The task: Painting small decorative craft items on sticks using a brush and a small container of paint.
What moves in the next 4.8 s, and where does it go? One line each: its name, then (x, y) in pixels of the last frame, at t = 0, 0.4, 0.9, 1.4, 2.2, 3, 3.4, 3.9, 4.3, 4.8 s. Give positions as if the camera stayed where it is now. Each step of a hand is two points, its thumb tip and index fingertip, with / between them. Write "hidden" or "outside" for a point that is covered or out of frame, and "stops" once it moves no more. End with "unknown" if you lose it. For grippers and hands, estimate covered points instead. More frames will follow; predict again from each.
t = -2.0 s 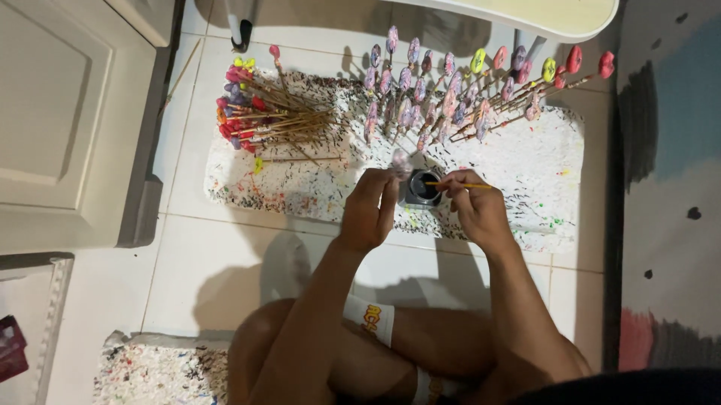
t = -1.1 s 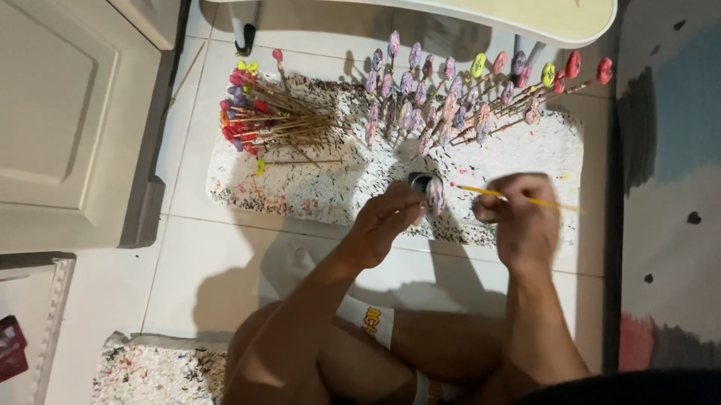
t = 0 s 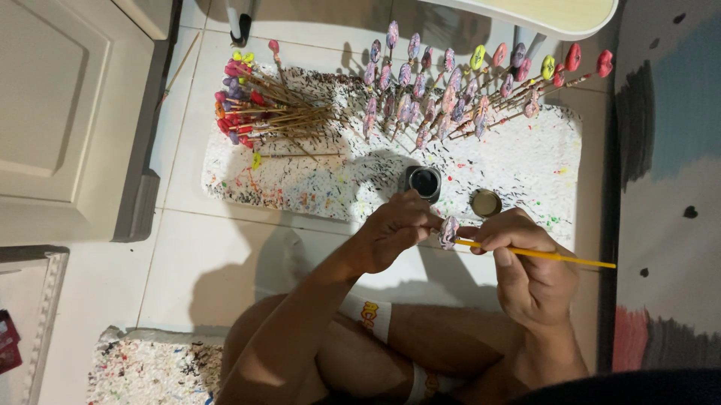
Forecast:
yellow paintbrush: (534, 254) (534, 255) (535, 252) (538, 250) (550, 240) (452, 180) (541, 246) (524, 264) (520, 263) (515, 266)
lilac-pink ornament on a stick: (448, 232) (447, 233) (449, 235) (448, 237) (443, 230) (418, 205) (433, 214) (435, 224) stops
left hand: (425, 230)/(440, 239) (425, 231)/(438, 240) (427, 233)/(442, 242) (427, 233)/(434, 248) (420, 227)/(438, 234) (402, 206)/(421, 214) (418, 216)/(440, 212) (417, 224)/(439, 226) (419, 227)/(432, 230) (418, 226)/(432, 227)
right hand: (501, 245)/(486, 247) (501, 246)/(484, 248) (505, 242)/(489, 245) (511, 239)/(493, 241) (534, 231)/(503, 229) (449, 184)/(443, 181) (538, 246)/(512, 237) (485, 249)/(479, 248) (480, 251)/(478, 248) (475, 256)/(469, 254)

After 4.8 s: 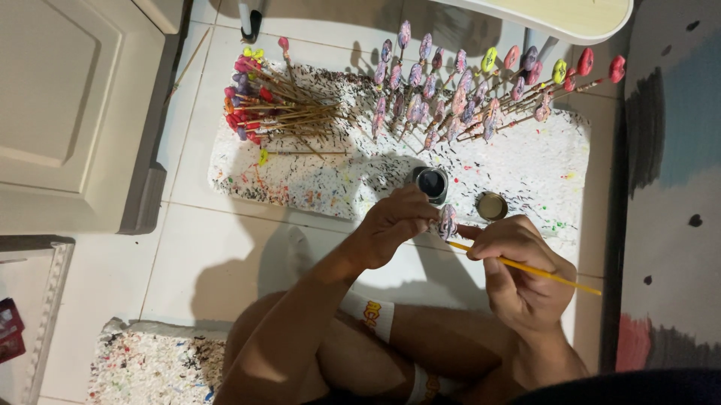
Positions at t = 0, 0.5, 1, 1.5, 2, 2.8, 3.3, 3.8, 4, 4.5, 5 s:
yellow paintbrush: (523, 267) (549, 255) (519, 186) (494, 174) (485, 175) (462, 187) (448, 191) (354, 252) (311, 297) (216, 347) outside
lilac-pink ornament on a stick: (447, 222) (445, 194) (411, 155) (407, 144) (408, 145) (460, 93) stops
left hand: (425, 225)/(439, 227) (420, 211)/(432, 202) (396, 167)/(401, 160) (399, 160)/(402, 156) (403, 160)/(406, 158) (396, 176)/(392, 163) (371, 188)/(365, 179) (324, 279)/(325, 264) (292, 301)/(300, 297) outside outside
right hand: (483, 255)/(477, 254) (514, 260)/(500, 251) (499, 186)/(489, 181) (481, 172)/(469, 172) (476, 172)/(464, 170) (456, 187)/(454, 184) (446, 194)/(443, 189) (369, 256)/(359, 253) (332, 303)/(312, 302) (210, 347)/(202, 353) outside

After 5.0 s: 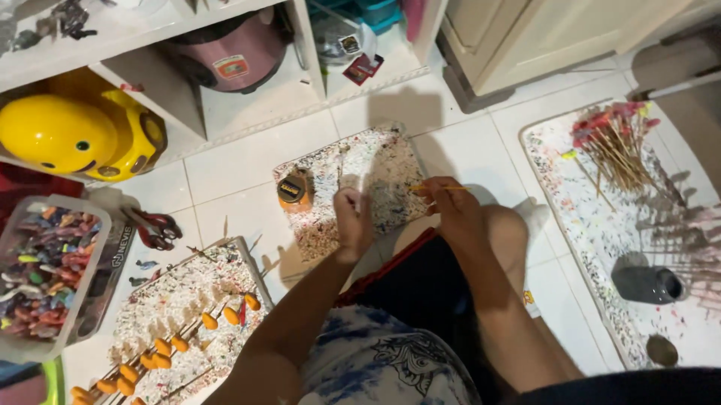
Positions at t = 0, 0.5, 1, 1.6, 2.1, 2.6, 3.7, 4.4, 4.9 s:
yellow paintbrush: (437, 188) (450, 195) (654, 254) outside outside outside outside outside outside
pale peach ornament on a stick: hidden hidden (594, 150) outside outside outside outside outside outside
left hand: (363, 192)/(361, 200) (359, 211)/(370, 172) (574, 173)/(585, 177) outside outside outside outside outside outside
right hand: (435, 186)/(424, 184) (448, 193)/(439, 190) (651, 247)/(638, 238) outside outside outside outside outside outside

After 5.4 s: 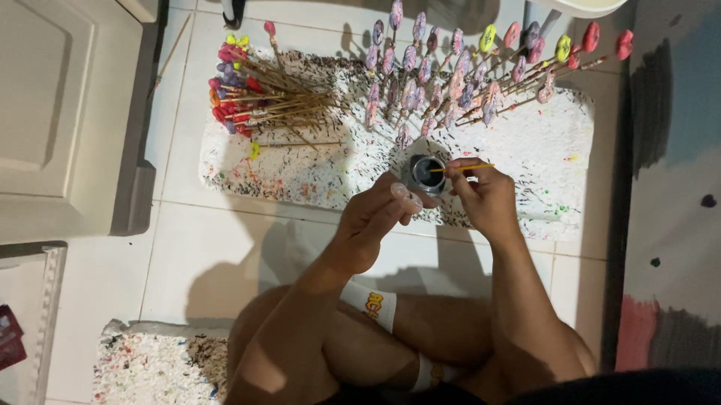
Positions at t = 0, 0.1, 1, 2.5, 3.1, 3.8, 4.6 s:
yellow paintbrush: (461, 168) (460, 167) (538, 231) (533, 260) (532, 271) (468, 172) (462, 167)
pale peach ornament on a stick: (406, 198) (408, 199) (440, 234) (440, 241) (439, 243) (392, 181) (416, 185)
left hand: (395, 203)/(421, 215) (402, 205)/(421, 218) (426, 222)/(436, 217) (426, 230)/(440, 225) (426, 231)/(440, 226) (392, 196)/(409, 183) (405, 200)/(420, 203)
right hand: (455, 172)/(451, 170) (454, 172)/(451, 170) (532, 232)/(506, 229) (494, 255)/(487, 251) (487, 266)/(482, 263) (459, 173)/(456, 175) (455, 170)/(449, 168)

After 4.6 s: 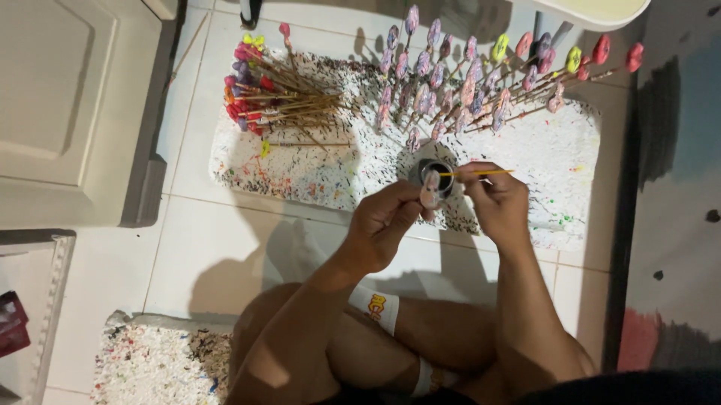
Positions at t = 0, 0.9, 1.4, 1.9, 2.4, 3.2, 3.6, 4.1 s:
yellow paintbrush: (473, 173) (556, 261) (550, 260) (565, 252) (470, 175) (505, 184) (544, 262) (538, 268)
pale peach ornament on a stick: (429, 190) (455, 231) (454, 233) (455, 233) (416, 190) (432, 215) (446, 228) (448, 231)
left hand: (418, 204)/(433, 208) (436, 239)/(453, 237) (435, 239)/(456, 233) (435, 233)/(452, 242) (405, 199)/(426, 210) (427, 211)/(440, 201) (435, 226)/(448, 219) (440, 227)/(450, 220)
right hand: (465, 176)/(460, 173) (510, 253)/(506, 248) (500, 253)/(499, 250) (525, 241)/(512, 242) (464, 178)/(460, 177) (493, 177)/(485, 181) (504, 253)/(500, 247) (491, 252)/(488, 249)

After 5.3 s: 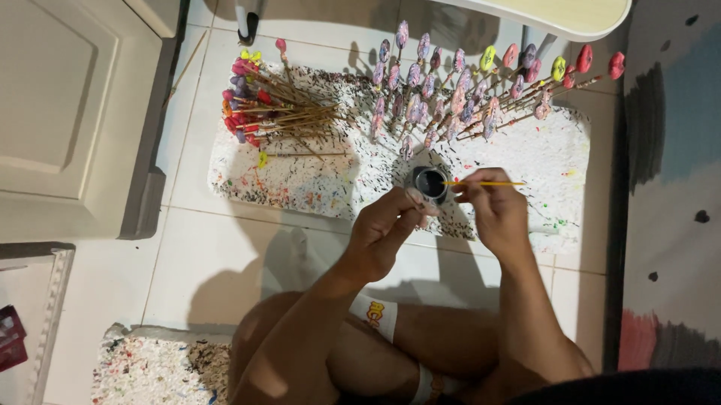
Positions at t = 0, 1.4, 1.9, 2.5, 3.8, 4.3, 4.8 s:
yellow paintbrush: (482, 183) (540, 252) (541, 256) (538, 257) (464, 181) (527, 201) (534, 266)
pale peach ornament on a stick: (421, 202) (447, 227) (450, 233) (450, 233) (414, 195) (431, 224) (439, 236)
left hand: (415, 211)/(432, 214) (432, 229)/(444, 238) (435, 232)/(444, 244) (435, 234)/(445, 244) (410, 208)/(424, 211) (429, 224)/(438, 213) (431, 233)/(440, 227)
right hand: (471, 182)/(468, 184) (514, 251)/(499, 247) (507, 254)/(495, 250) (505, 252)/(492, 250) (456, 184)/(452, 181) (516, 187)/(511, 191) (500, 255)/(495, 254)

